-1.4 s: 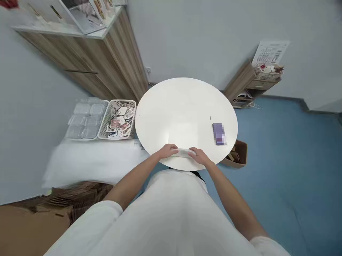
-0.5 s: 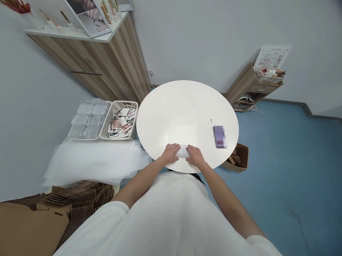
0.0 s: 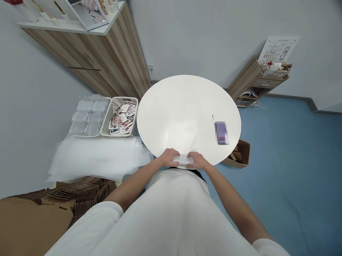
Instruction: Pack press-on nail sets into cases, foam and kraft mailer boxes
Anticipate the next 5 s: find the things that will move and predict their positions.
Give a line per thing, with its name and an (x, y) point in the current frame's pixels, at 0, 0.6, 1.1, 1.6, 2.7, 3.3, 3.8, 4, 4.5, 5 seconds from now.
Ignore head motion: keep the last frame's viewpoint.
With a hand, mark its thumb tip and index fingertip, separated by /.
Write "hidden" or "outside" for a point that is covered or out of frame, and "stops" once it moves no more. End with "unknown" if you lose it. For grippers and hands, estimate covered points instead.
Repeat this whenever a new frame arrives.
white foam-wrapped nail case: (183, 159) (182, 147) (183, 148) (183, 156) (181, 146) (183, 146) (183, 148) (181, 144) stops
left hand: (178, 163)/(180, 157) (170, 146)/(168, 148) (178, 156)/(181, 146) (178, 160)/(180, 155) (171, 144)/(166, 146) (178, 154)/(181, 146) (179, 152)/(179, 148) (174, 143)/(173, 145) (169, 140)/(167, 139) (182, 153)/(185, 145)
right hand: (188, 166)/(188, 159) (195, 147)/(195, 147) (187, 156)/(185, 147) (188, 162)/(187, 157) (195, 144)/(194, 141) (187, 154)/(187, 146) (188, 153)/(188, 151) (188, 142)/(190, 145) (192, 142)/(192, 140) (192, 144)/(194, 142)

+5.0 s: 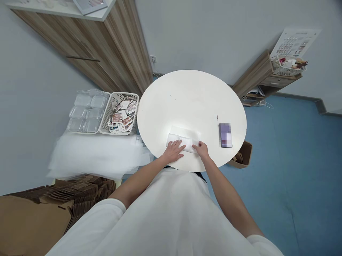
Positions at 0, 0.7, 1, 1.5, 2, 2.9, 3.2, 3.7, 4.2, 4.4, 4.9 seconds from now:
white foam-wrapped nail case: (183, 142) (183, 143) (183, 143) (177, 145) (176, 146) (180, 144) (180, 145) (181, 152) (183, 150) stops
left hand: (183, 155)/(186, 146) (186, 163)/(190, 149) (184, 163)/(191, 154) (170, 154)/(164, 146) (170, 154)/(169, 152) (179, 153)/(182, 150) (180, 156)/(183, 149) (181, 161)/(183, 150) (182, 153)/(180, 148) (181, 148)/(175, 142) (178, 152)/(174, 144)
right hand: (193, 145)/(195, 143) (193, 149)/(192, 148) (195, 151)/(192, 147) (187, 155)/(187, 144) (187, 156)/(183, 146) (181, 154)/(182, 145) (185, 158)/(184, 147) (184, 162)/(181, 151) (185, 150)/(185, 151) (186, 147)/(188, 141) (187, 157)/(189, 148)

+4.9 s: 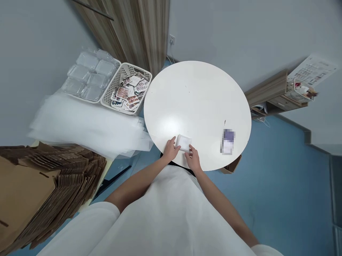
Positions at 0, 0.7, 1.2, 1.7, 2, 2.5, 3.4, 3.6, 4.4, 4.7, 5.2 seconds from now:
white foam-wrapped nail case: (184, 143) (172, 130) (158, 106) (156, 99) stops
kraft mailer box: (19, 196) (19, 196) (19, 196) (19, 196) (19, 196) (19, 196) (19, 196) (19, 196) outside outside outside
left hand: (179, 146)/(176, 137) (167, 135)/(165, 132) (154, 112)/(150, 107) (154, 107)/(150, 99) (155, 109)/(151, 100) (153, 136)/(154, 129) (16, 228)/(4, 220) (0, 242)/outside (8, 233)/(31, 220) outside/(21, 224) outside/(14, 233)
right hand: (186, 152)/(190, 145) (178, 137)/(176, 133) (158, 112)/(159, 110) (160, 103)/(160, 102) (163, 104)/(162, 102) (176, 120)/(170, 119) (57, 185)/(58, 175) (43, 192)/(34, 183) (2, 198)/(3, 188) (31, 226)/(46, 213) outside/(1, 179)

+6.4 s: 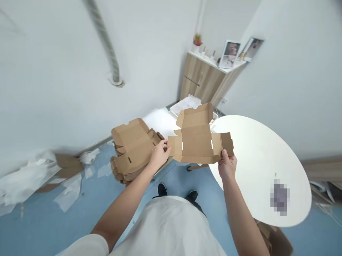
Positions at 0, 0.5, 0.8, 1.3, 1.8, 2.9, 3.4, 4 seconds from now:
kraft mailer box: (197, 138) (247, 168) (250, 176) (246, 169) (247, 166) (245, 166) (241, 166) (237, 165)
left hand: (170, 148)/(170, 141) (225, 160)/(226, 156) (233, 165)/(233, 161) (229, 158)/(229, 155) (232, 169)/(234, 159) (233, 169)/(243, 160) (229, 169)/(241, 162) (218, 161)/(219, 152)
right hand: (224, 150)/(222, 148) (280, 195)/(270, 193) (276, 203)/(267, 196) (262, 196)/(259, 189) (265, 190)/(269, 189) (263, 173)/(258, 170) (239, 182)/(249, 169) (234, 181)/(244, 169)

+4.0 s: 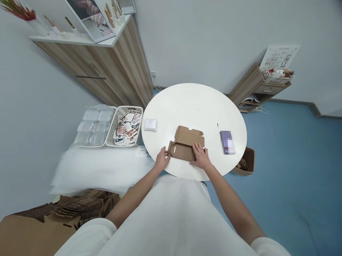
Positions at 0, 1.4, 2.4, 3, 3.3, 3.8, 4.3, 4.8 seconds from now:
kraft mailer box: (186, 145) (185, 148) (187, 147) (187, 147) (188, 147) (189, 147) (193, 144) (199, 138)
left hand: (169, 157)/(165, 147) (171, 155)/(172, 151) (179, 166)/(177, 143) (182, 168)/(179, 145) (183, 168)/(180, 146) (185, 168)/(181, 145) (187, 160)/(181, 150) (190, 157)/(186, 145)
right hand: (191, 162)/(193, 145) (189, 168)/(190, 148) (208, 158)/(209, 154) (200, 158)/(201, 154) (201, 158)/(199, 159) (202, 158)/(200, 157) (205, 158)/(204, 153) (211, 155)/(208, 148)

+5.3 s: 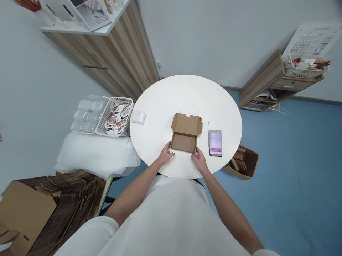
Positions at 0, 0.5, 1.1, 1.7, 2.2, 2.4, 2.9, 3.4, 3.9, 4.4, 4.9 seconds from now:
white foam-wrapped nail case: (139, 117) (139, 117) (138, 117) (139, 118) (147, 125) (161, 132) (183, 140) stops
left hand: (174, 153)/(171, 141) (168, 154)/(165, 141) (138, 123)/(133, 118) (138, 123)/(138, 120) (145, 129)/(143, 130) (158, 136)/(155, 135) (178, 143)/(178, 140) (178, 147)/(181, 145) (179, 148)/(181, 147) (168, 121)/(172, 126) (165, 120)/(174, 125)
right hand: (193, 156)/(197, 147) (189, 157)/(196, 147) (143, 127)/(148, 125) (142, 122)/(147, 121) (152, 131)/(156, 129) (165, 138)/(169, 135) (188, 147)/(188, 142) (189, 150)/(188, 145) (188, 151)/(187, 148) (212, 130)/(204, 132) (204, 126)/(196, 125)

